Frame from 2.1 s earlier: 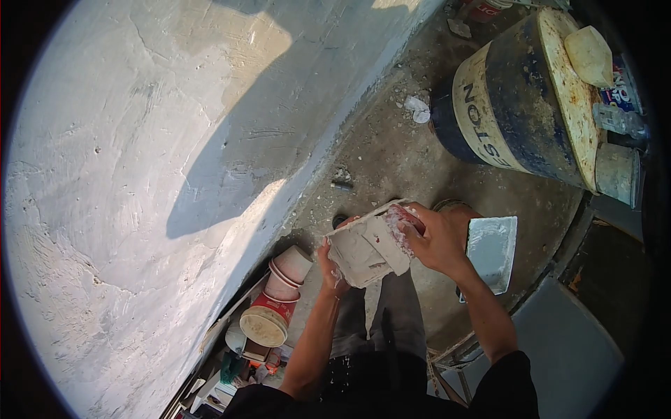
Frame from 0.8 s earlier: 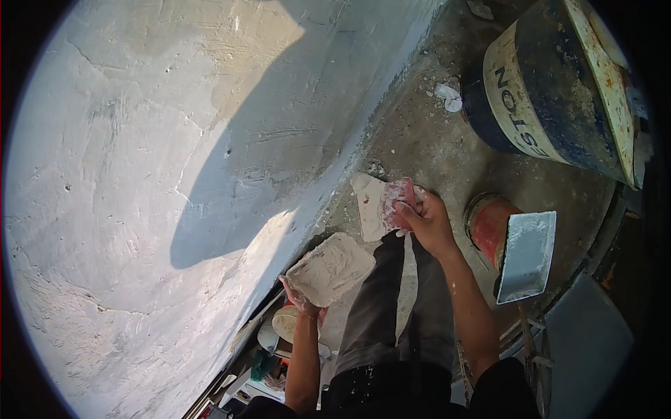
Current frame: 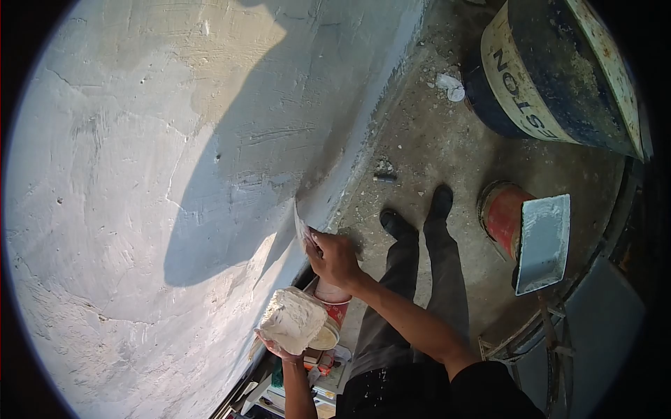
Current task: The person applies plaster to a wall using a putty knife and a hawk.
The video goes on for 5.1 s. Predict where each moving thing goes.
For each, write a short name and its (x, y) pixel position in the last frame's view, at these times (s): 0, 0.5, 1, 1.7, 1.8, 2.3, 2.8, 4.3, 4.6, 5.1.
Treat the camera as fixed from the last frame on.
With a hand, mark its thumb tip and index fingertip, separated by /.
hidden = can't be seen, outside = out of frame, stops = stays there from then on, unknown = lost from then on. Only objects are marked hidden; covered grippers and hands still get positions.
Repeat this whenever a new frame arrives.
plaster-coated rectangular tub: (292, 321) (305, 316) (306, 316) (310, 315) (311, 316) (306, 317) (301, 341) (347, 275) (384, 262) (394, 251)
red-handled putty knife: (302, 227) (333, 191) (290, 197) (304, 217) (335, 199) (286, 204) (222, 256) (411, 256) (440, 270) (461, 253)
left hand: (257, 332)/(271, 310) (266, 326)/(285, 304) (266, 325)/(285, 303) (271, 324)/(290, 303) (271, 324)/(290, 303) (265, 326)/(287, 303) (267, 326)/(284, 303) (294, 291)/(319, 264) (329, 268)/(360, 241) (340, 254)/(371, 229)
right hand: (308, 244)/(306, 235) (334, 199)/(337, 191) (284, 214)/(288, 212) (318, 243)/(321, 231) (341, 216)/(346, 207) (286, 224)/(287, 221) (232, 289)/(233, 270) (439, 252)/(436, 244) (455, 267)/(457, 247) (475, 247)/(476, 228)

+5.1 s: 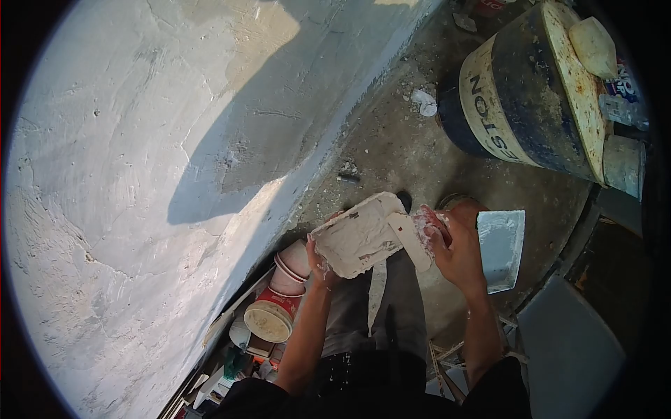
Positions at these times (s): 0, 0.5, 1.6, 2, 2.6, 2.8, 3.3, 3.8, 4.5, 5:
plaster-coated rectangular tub: (358, 236) (366, 235) (368, 229) (374, 225) (375, 222) (378, 222) (388, 228) (388, 228) (393, 212) (384, 203)
red-handled putty knife: (418, 236) (426, 225) (426, 222) (429, 222) (423, 222) (419, 219) (392, 231) (405, 219) (390, 235) (401, 234)
left hand: (308, 233)/(337, 214) (316, 231)/(349, 215) (318, 222)/(354, 205) (323, 217)/(356, 200) (325, 216)/(359, 199) (330, 214)/(364, 197) (343, 214)/(376, 200) (341, 214)/(376, 200) (348, 213)/(378, 198) (337, 212)/(360, 192)
right hand: (431, 231)/(432, 216) (437, 217)/(436, 203) (438, 209)/(433, 196) (442, 204)/(437, 194) (436, 205)/(431, 195) (435, 213)/(427, 196) (405, 224)/(394, 210) (415, 214)/(404, 195) (410, 230)/(393, 221) (407, 216)/(403, 209)

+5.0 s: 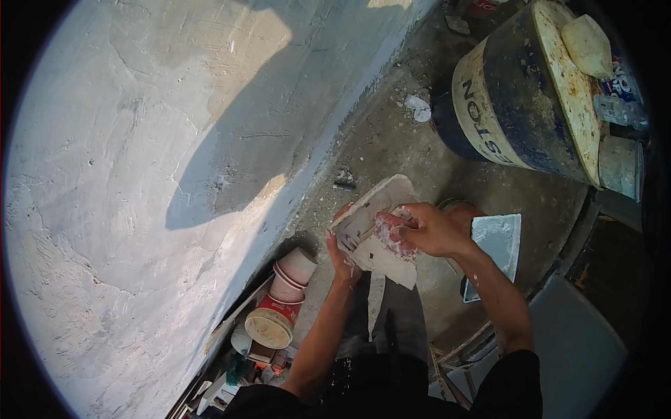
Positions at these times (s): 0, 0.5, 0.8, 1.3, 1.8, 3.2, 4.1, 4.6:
plaster-coated rectangular tub: (372, 218) (335, 234) (289, 269) (253, 296) (252, 295) (258, 299) (254, 310) (255, 305)
red-handled putty knife: (388, 248) (375, 238) (348, 187) (287, 201) (287, 218) (269, 212) (274, 209) (311, 211)
left hand: (326, 228)/(349, 207) (289, 246)/(308, 227) (249, 278)/(273, 257) (220, 310)/(231, 287) (219, 308)/(231, 284) (223, 307)/(238, 284) (221, 316)/(234, 296) (222, 311)/(239, 291)
right hand: (394, 231)/(390, 224) (393, 227)/(389, 216) (360, 191)/(360, 184) (284, 208)/(286, 201) (291, 228)/(292, 222) (267, 223)/(270, 221) (280, 206)/(281, 202) (314, 212)/(317, 211)

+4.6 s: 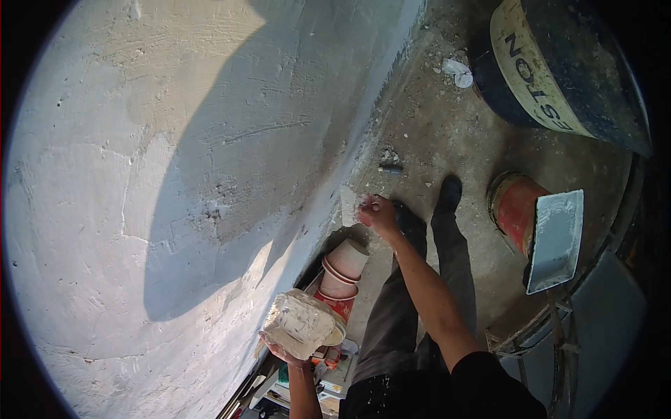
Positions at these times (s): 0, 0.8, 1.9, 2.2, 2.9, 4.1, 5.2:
plaster-coated rectangular tub: (298, 325) (298, 324) (294, 332) (303, 350) (404, 258) (458, 236) (468, 241)
red-handled putty knife: (355, 206) (341, 223) (278, 243) (221, 289) (472, 278) (520, 237) (528, 231)
left hand: (259, 335)/(278, 310) (258, 333)/(275, 309) (259, 341)/(273, 318) (268, 338)/(280, 318) (345, 264)/(377, 236) (396, 238)/(432, 206) (408, 238)/(443, 205)
right hand: (359, 208)/(363, 205) (349, 227)/(354, 224) (277, 249)/(283, 256) (221, 311)/(226, 296) (487, 273)/(488, 254) (540, 218)/(537, 204) (542, 212)/(540, 196)

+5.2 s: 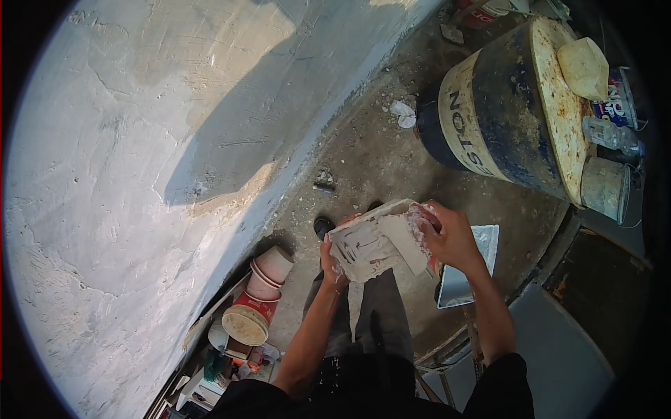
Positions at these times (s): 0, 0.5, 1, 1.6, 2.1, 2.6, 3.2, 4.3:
plaster-coated rectangular tub: (369, 242) (371, 233) (373, 229) (378, 227) (380, 227) (374, 224) stops
red-handled putty knife: (411, 236) (416, 241) (424, 225) (416, 250) (398, 260) (389, 264) (391, 268) (409, 250)
left hand: (325, 233)/(354, 215) (326, 237)/(349, 214) (323, 239)/(346, 212) (328, 244)/(350, 213) (326, 246)/(350, 212) (321, 245)/(342, 212) (319, 248)/(336, 213) (324, 251)/(340, 213)
right hand: (422, 224)/(422, 214) (429, 238)/(426, 224) (434, 237)/(435, 219) (430, 234)/(434, 229) (413, 244)/(416, 237) (402, 246)/(405, 242) (404, 249)/(403, 248) (423, 232)/(428, 226)

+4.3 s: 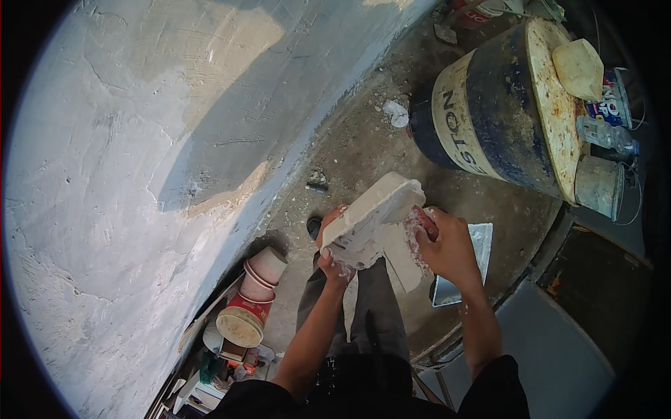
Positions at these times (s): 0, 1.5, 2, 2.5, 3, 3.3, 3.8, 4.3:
plaster-coated rectangular tub: (369, 221) (373, 209) (301, 252) (245, 288) (243, 294) stops
red-handled putty knife: (407, 249) (373, 250) (376, 213) (318, 172) (271, 182) (263, 205) (290, 180) (278, 172)
left hand: (321, 251)/(336, 213) (317, 240)/(341, 210) (253, 257)/(273, 241) (209, 295)/(225, 275) (211, 296)/(227, 275) (213, 297)/(225, 276) (215, 300)/(219, 283) (212, 301)/(217, 283)
right hand: (420, 231)/(425, 225) (389, 231)/(384, 224) (393, 210)/(392, 202) (317, 175)/(320, 172) (266, 188)/(270, 184) (261, 213)/(265, 206) (293, 180)/(293, 182) (271, 176)/(274, 173)

